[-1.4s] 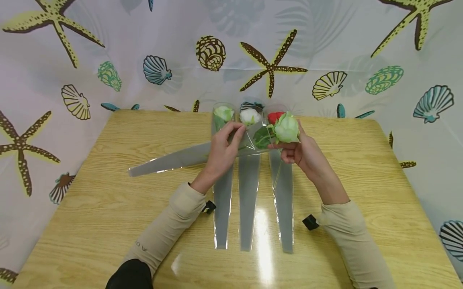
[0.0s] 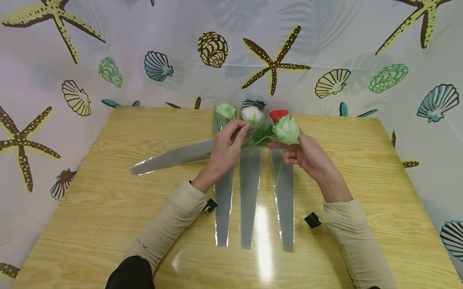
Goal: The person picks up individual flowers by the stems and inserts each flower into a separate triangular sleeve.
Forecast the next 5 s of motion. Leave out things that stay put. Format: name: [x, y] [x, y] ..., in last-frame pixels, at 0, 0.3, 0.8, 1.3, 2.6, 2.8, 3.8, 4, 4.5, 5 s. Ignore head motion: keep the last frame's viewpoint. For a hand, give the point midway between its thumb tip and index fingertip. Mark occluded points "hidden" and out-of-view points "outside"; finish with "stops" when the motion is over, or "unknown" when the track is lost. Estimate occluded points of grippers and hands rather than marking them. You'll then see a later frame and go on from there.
pale green rose: [278, 132] [276, 134] [276, 135] [274, 130] [274, 128] [274, 128] [271, 131] [270, 131] [266, 131] [256, 134]
right hand: [281, 130] [278, 132] [277, 133] [288, 127] [283, 126] [284, 126] [280, 129] [278, 130] [276, 130] [269, 134]

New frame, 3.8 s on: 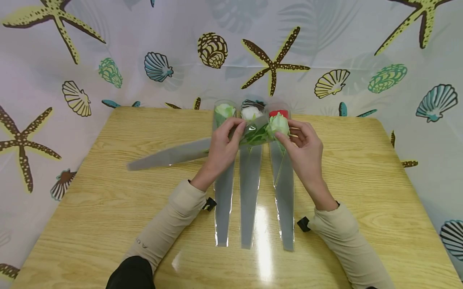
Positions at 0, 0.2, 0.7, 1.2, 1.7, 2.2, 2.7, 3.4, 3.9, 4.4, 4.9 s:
pale green rose: [271, 131] [269, 131] [265, 132] [255, 134] [254, 133] [251, 136] [252, 135] [250, 139] [257, 130] [275, 124] [277, 98]
clear gray triangular sleeve: [203, 149] [204, 150] [204, 150] [202, 149] [202, 149] [203, 149] [202, 149] [204, 149] [210, 142] [226, 138] [233, 125]
left hand: [247, 126] [246, 126] [245, 125] [244, 125] [242, 123] [243, 124] [244, 124] [247, 127] [252, 118] [254, 124] [228, 131]
right hand: [279, 129] [278, 130] [276, 131] [268, 135] [273, 132] [269, 135] [274, 132] [272, 134] [264, 137] [265, 127] [271, 121]

